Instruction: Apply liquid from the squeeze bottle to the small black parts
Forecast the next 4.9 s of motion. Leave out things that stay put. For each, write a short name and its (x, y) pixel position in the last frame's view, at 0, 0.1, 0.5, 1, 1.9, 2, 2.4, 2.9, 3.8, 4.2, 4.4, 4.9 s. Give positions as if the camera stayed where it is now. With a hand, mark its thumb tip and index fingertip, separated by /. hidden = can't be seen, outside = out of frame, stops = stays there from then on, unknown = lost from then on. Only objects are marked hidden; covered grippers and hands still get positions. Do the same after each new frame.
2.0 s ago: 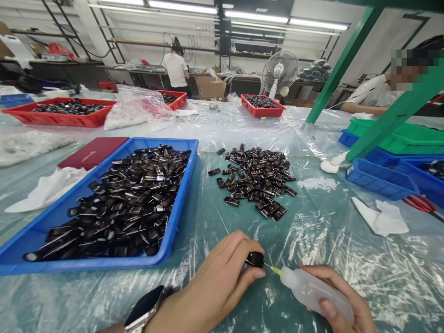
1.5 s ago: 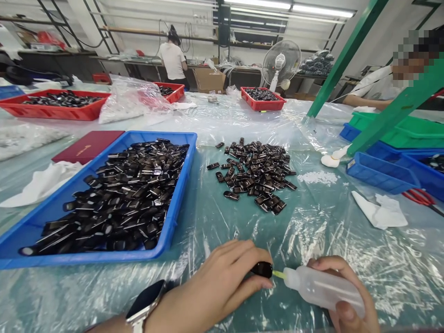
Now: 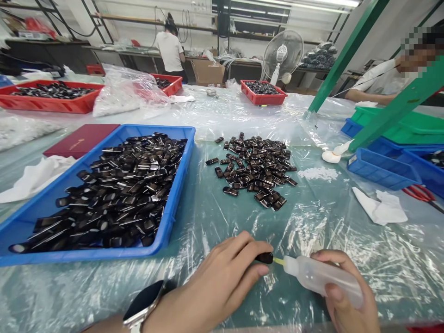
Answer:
translucent squeeze bottle with yellow nozzle: (323, 279) (324, 279) (323, 277) (323, 277) (323, 278) (323, 278) (322, 279) (350, 240) (344, 220) stops
small glossy black part: (264, 257) (266, 254) (263, 253) (263, 255) (263, 255) (262, 255) (262, 256) (231, 210) (248, 237) (253, 242) (258, 247) (265, 263)
left hand: (264, 267)/(276, 255) (253, 256)/(276, 253) (260, 257)/(276, 246) (261, 261)/(276, 250) (260, 262)/(273, 244) (261, 262)/(274, 246) (259, 261)/(273, 247) (229, 215)/(235, 202) (243, 240)/(261, 229) (247, 245)/(264, 236) (246, 249)/(269, 241) (255, 266)/(274, 256)
right hand: (326, 274)/(316, 264) (324, 270)/(316, 263) (323, 271)/(316, 263) (326, 272)/(316, 262) (325, 270)/(316, 261) (325, 270)/(316, 261) (326, 271)/(315, 263) (348, 244)/(341, 227) (229, 231)/(229, 232) (273, 238)/(268, 246) (269, 243)/(267, 250) (272, 259)/(271, 260)

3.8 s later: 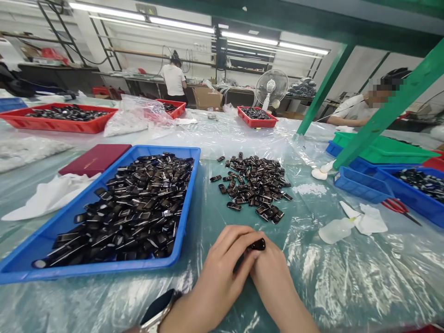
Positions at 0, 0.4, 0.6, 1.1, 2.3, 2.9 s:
small glossy black part: (257, 245) (261, 250) (266, 254) (272, 270) hidden hidden
left hand: (253, 249)/(268, 237) (256, 253)/(271, 243) (255, 257)/(275, 248) (264, 273)/(280, 263) (238, 218)/(229, 208) (242, 223)/(246, 216)
right hand: (237, 244)/(236, 245) (278, 245)/(275, 253) (275, 249)/(273, 257) (278, 265)/(277, 268) unknown

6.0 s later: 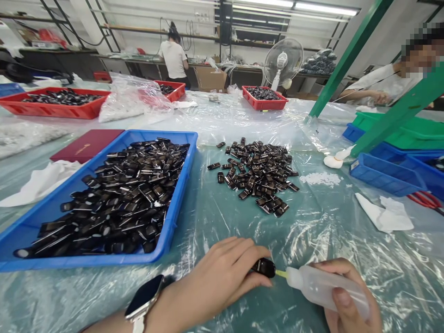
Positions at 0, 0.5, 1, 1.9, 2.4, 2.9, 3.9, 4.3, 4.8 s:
translucent squeeze bottle with yellow nozzle: hidden hidden (326, 285) (326, 286) (325, 286) (325, 286) (358, 283) (322, 220) (321, 223)
small glossy black part: (264, 267) (264, 266) (262, 258) (263, 260) (263, 261) (263, 262) (250, 237) (247, 234) (258, 258)
left hand: (278, 285)/(272, 259) (276, 281)/(269, 262) (266, 268)/(267, 254) (261, 267)/(275, 256) (262, 266)/(276, 256) (263, 266)/(277, 256) (248, 241)/(261, 233) (247, 239)/(255, 230) (254, 261)/(269, 255)

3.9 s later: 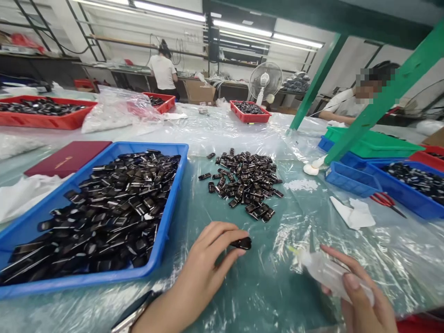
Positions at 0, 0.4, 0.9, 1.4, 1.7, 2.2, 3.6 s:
translucent squeeze bottle with yellow nozzle: (333, 276) (303, 223) stops
small glossy black part: (241, 243) (239, 240) (250, 262) (254, 272) (256, 281) (250, 263) hidden
left hand: (240, 247)/(252, 238) (238, 245)/(246, 236) (246, 266)/(259, 258) (249, 275)/(260, 268) (250, 284)/(259, 280) (243, 268)/(254, 263) (187, 201)/(188, 179)
right hand: (341, 265)/(321, 253) (297, 231)/(297, 218) (294, 183)/(293, 177) (314, 158)/(310, 160) (218, 198)/(220, 190) (233, 196)/(235, 196) (320, 238)/(333, 217)

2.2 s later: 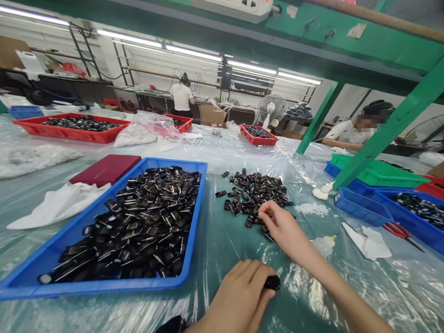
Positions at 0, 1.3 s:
left hand: (265, 287)/(276, 282) (215, 214)/(216, 195)
right hand: (253, 214)/(254, 213) (340, 262)/(350, 242)

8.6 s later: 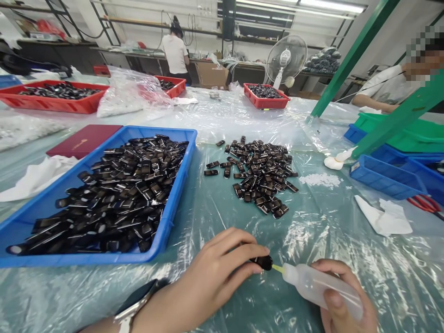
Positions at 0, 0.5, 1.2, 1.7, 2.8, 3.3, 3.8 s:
translucent squeeze bottle with yellow nozzle: hidden (324, 290) (338, 234) (332, 231) stops
small glossy black part: (262, 263) (262, 263) (248, 240) (247, 239) (259, 256) (262, 264) hidden
left hand: (258, 265)/(273, 255) (259, 267)/(272, 257) (246, 242)/(257, 236) (246, 242)/(255, 236) (252, 257)/(272, 250) (255, 262)/(273, 257) (156, 189)/(156, 159)

